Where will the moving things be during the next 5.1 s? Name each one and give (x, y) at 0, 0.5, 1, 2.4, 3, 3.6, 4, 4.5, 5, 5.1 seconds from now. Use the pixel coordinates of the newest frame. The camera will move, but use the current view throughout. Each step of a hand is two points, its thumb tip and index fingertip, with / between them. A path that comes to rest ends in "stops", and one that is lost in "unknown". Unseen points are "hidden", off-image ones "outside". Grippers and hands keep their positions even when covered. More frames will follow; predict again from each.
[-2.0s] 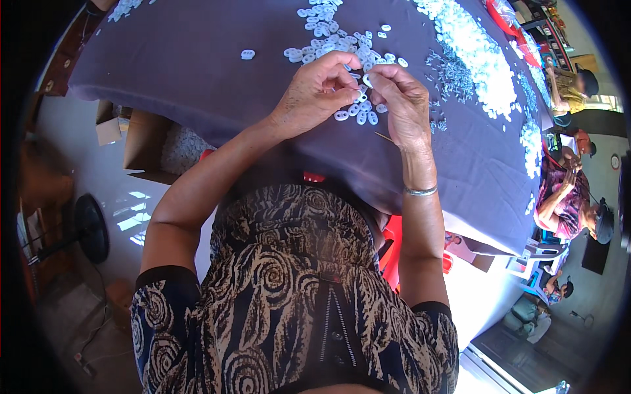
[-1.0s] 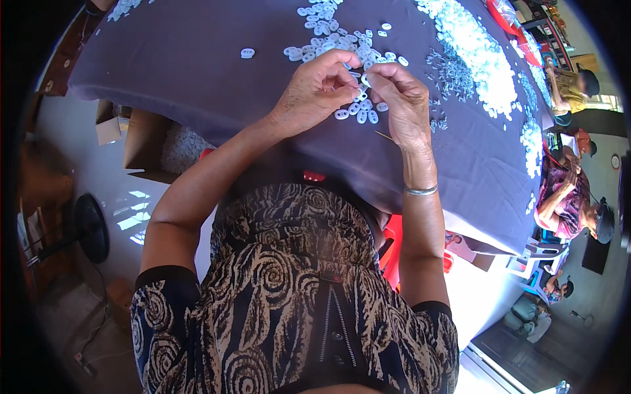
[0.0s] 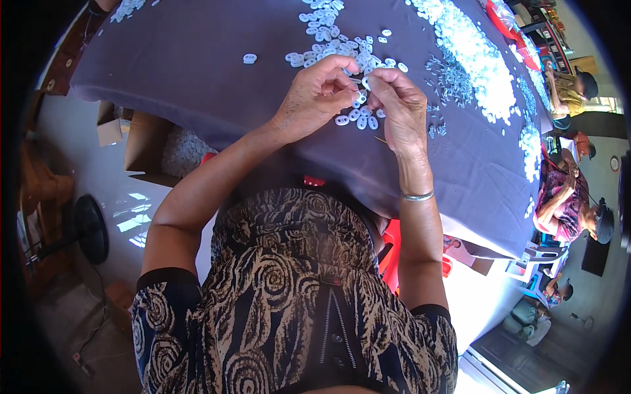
white oval plastic base: (361, 98) (361, 98) (361, 96) (358, 90) (357, 100) hidden hidden hidden (346, 87) (329, 70)
left hand: (356, 95)/(358, 72) (356, 95)/(359, 72) (355, 93)/(357, 71) (355, 88)/(356, 70) (352, 94)/(366, 73) (362, 85)/(378, 80) (341, 80)/(354, 100) (344, 75)/(352, 91) (342, 81)/(339, 77) (327, 66)/(325, 62)
right hand: (373, 80)/(368, 77) (373, 81)/(369, 78) (365, 84)/(364, 82) (346, 100)/(356, 79) (341, 106)/(359, 100) (333, 108)/(342, 100) (320, 115)/(324, 98) (324, 108)/(327, 93) (342, 95)/(352, 94) (366, 87)/(371, 83)

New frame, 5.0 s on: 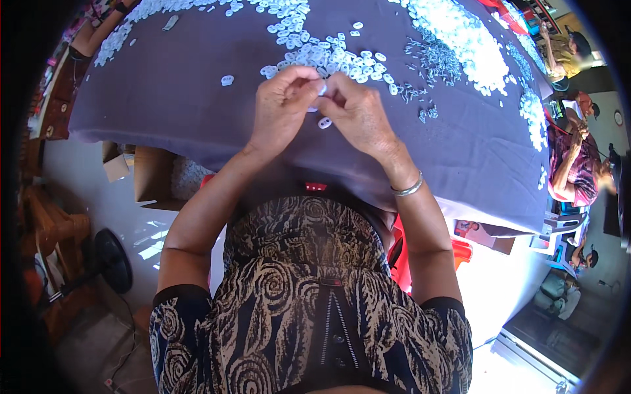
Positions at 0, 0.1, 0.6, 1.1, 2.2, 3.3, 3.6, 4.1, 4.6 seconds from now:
white oval plastic base: (321, 89) (302, 76) hidden hidden (239, 85) stops
white oval plastic base: (365, 107) (365, 107) (365, 107) (361, 107) hidden (329, 90) (326, 87) stops
left hand: (318, 84)/(315, 81) (301, 72)/(299, 69) (255, 47)/(249, 40) (266, 68)/(269, 58) (311, 87)/(322, 70) (327, 95)/(329, 71) (324, 90)/(325, 66) stops
right hand: (321, 97)/(331, 94) (343, 85)/(348, 80) (378, 97)/(380, 93) (367, 108)/(369, 101) (329, 103)/(334, 98) (340, 86)/(336, 77) (339, 88)/(333, 81) stops

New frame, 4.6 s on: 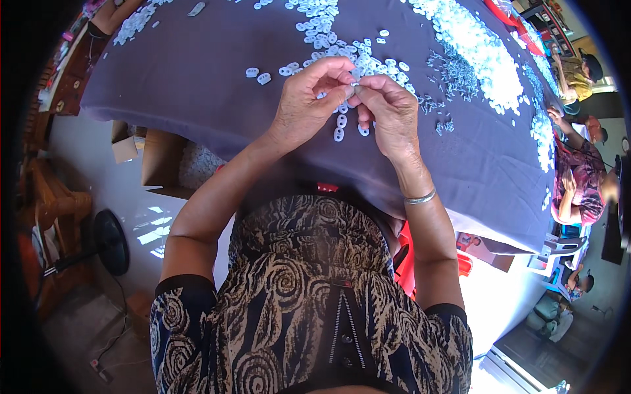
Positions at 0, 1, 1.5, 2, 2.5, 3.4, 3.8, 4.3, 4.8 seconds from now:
right hand: (361, 89)/(355, 86) (355, 88)/(352, 87) (410, 96)/(410, 94) (395, 94)/(397, 94) (366, 88)/(370, 82) (363, 88)/(369, 80) (362, 90)/(369, 82) (371, 86)/(366, 83) (395, 83)/(393, 80)

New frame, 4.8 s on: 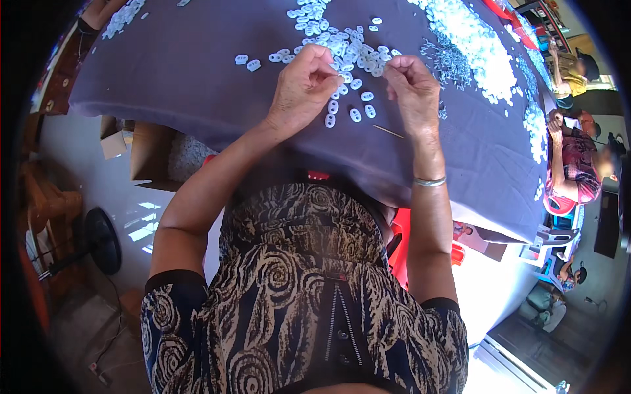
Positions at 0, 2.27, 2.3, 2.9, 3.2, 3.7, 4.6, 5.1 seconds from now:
white oval plastic base: (342, 78) (354, 98) (354, 98) (354, 95) (355, 94) (357, 83) (352, 94) (352, 90)
left hand: (342, 81)/(331, 63) (351, 99)/(349, 79) (351, 99)/(349, 79) (349, 95)/(347, 75) (348, 94)/(347, 75) (349, 87)/(351, 70) (346, 90)/(354, 76) (346, 74)/(356, 70)
right hand: (388, 70)/(387, 67) (364, 82)/(363, 80) (364, 82)/(363, 80) (360, 86)/(358, 83) (358, 86)/(357, 83) (355, 95)/(355, 78) (338, 102)/(349, 83) (337, 95)/(344, 82)

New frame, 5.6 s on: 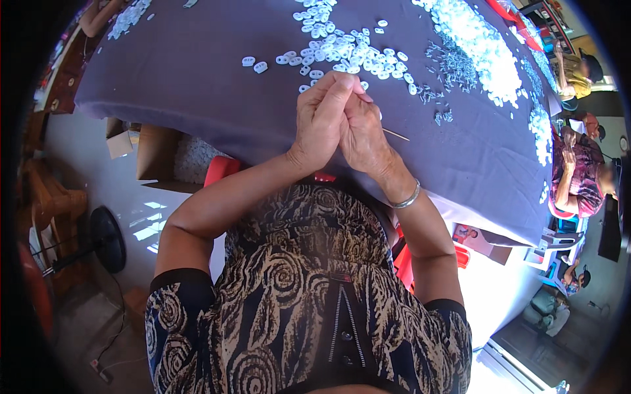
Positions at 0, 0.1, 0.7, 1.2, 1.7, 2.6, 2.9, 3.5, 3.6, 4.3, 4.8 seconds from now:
left hand: (345, 79)/(362, 94) (346, 78)/(362, 94) (355, 76)/(362, 80) (325, 56)/(323, 55) (285, 46)/(287, 39) (312, 70)/(303, 63) (311, 72)/(302, 66) (364, 100)/(360, 95) (362, 94)/(360, 89) (351, 87)/(358, 79) (352, 84)/(354, 80)
right hand: (329, 106)/(327, 96) (326, 107)/(328, 94) (337, 97)/(341, 91) (356, 85)/(374, 89) (379, 75)/(393, 85) (370, 80)/(385, 88) (367, 81)/(383, 87) (373, 79)/(368, 83) (372, 79)/(365, 85) (363, 86)/(362, 87) (364, 83)/(362, 86)

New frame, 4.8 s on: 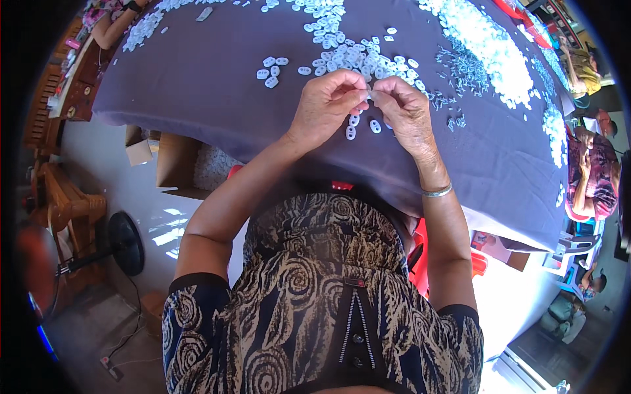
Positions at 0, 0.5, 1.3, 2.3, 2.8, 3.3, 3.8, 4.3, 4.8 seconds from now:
white oval plastic base: (370, 94) (371, 94) (367, 91) (359, 92) (357, 89) (353, 90) (356, 90) (359, 91) (366, 98)
small metal pin: hidden hidden hidden hidden hidden (434, 100) (407, 90) (372, 80) (367, 85)
left hand: (363, 94)/(364, 90) (363, 90)/(368, 86) (363, 91)/(367, 85) (359, 92)/(361, 75) (356, 89)/(357, 74) (352, 91)/(351, 74) (355, 89)/(354, 76) (358, 94)/(359, 78) (362, 100)/(362, 80)
right hand: (375, 93)/(373, 95) (378, 90)/(374, 92) (376, 90)/(376, 91) (445, 80)/(444, 80) (442, 103)/(444, 102) (439, 104)/(441, 99) (431, 99)/(434, 97) (381, 83)/(376, 80) (372, 86)/(368, 86)

